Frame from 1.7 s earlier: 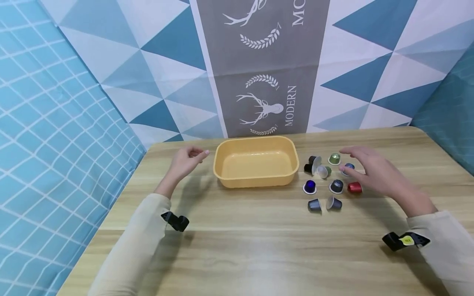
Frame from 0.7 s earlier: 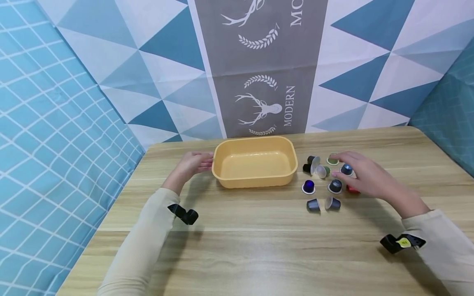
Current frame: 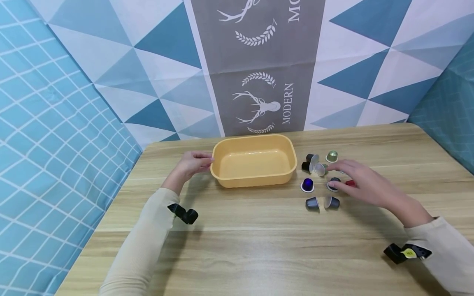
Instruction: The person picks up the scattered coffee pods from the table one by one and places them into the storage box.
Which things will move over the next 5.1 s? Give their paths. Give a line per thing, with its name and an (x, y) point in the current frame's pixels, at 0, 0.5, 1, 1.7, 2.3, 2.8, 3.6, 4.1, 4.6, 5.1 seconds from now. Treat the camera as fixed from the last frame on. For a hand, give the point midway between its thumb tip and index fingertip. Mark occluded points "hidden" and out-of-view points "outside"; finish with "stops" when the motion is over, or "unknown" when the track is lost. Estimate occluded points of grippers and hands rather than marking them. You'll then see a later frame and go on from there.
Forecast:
yellow plastic storage box: (254, 161) (253, 162) (252, 166) (250, 173) (251, 177) (251, 181) (249, 187) stops
dark gray coffee pod: (332, 202) (332, 202) (332, 202) (332, 202) (332, 202) (331, 202) (331, 203) (330, 203) (331, 198) (329, 191)
left hand: (209, 159) (208, 160) (206, 163) (203, 170) (202, 175) (202, 180) (198, 185) stops
right hand: (326, 179) (324, 187) (322, 191) (323, 198) (322, 203) (322, 204) (322, 207) (322, 207) (324, 203) (321, 197)

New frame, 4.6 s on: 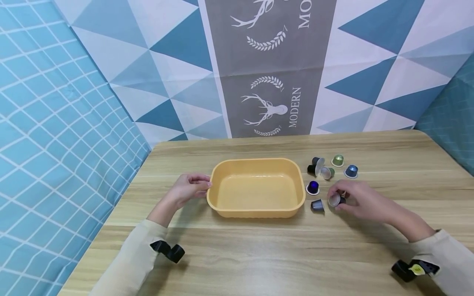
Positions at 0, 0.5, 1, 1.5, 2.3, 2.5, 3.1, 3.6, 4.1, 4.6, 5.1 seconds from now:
dark gray coffee pod: (337, 199) (335, 192) (325, 183) (320, 179) (308, 175) (303, 175) (293, 171) (284, 168) (273, 167) (263, 167) (253, 171)
right hand: (330, 205) (327, 199) (320, 187) (313, 184) (299, 182) (294, 180) (285, 177) (276, 172) (265, 172) (257, 173) (248, 175)

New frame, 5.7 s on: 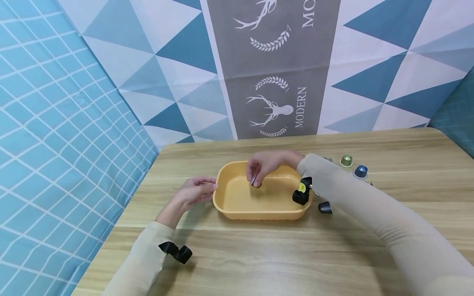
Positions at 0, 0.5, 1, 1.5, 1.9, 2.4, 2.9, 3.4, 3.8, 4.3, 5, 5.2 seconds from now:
dark gray coffee pod: (256, 180) (260, 192) (264, 198) stops
right hand: (250, 185) (256, 195) (258, 196) (260, 193) (263, 191) (273, 191) (286, 192) (299, 198) (307, 202) (316, 208) (318, 213) (318, 214)

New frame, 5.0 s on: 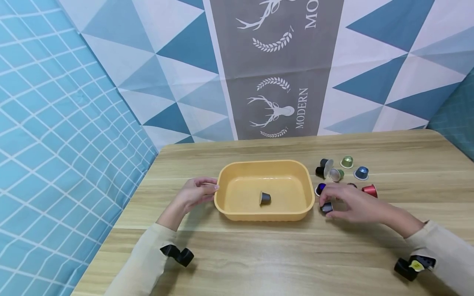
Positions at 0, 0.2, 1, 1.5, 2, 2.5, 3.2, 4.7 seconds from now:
dark gray coffee pod: (327, 208) (328, 208) (328, 205) (329, 199) (327, 194) (325, 188) (314, 181) (270, 172)
right hand: (320, 214) (320, 215) (320, 212) (322, 204) (320, 199) (317, 193) (306, 186) (263, 176)

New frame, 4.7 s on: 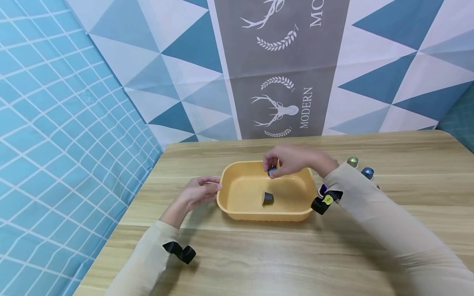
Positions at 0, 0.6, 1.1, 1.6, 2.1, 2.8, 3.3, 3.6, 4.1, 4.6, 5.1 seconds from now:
dark gray coffee pod: (273, 172) (266, 176) (264, 180) (267, 187) stops
right hand: (266, 175) (260, 180) (258, 185) (263, 188) (262, 188) (267, 179) (276, 176) (288, 175) (305, 174) (315, 179) (319, 187)

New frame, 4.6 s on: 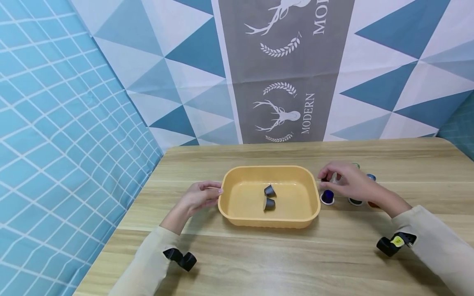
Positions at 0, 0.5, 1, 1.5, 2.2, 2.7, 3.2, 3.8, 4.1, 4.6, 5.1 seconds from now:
shiny indigo coffee pod: (327, 197) (327, 197) (328, 196) (327, 195) (325, 181) (324, 174) (319, 170) (311, 169) (305, 169) (294, 170) (280, 170)
right hand: (318, 184) (322, 192) (323, 198) (323, 198) (321, 184) (320, 177) (313, 172) (305, 171) (300, 172) (288, 173) (274, 173)

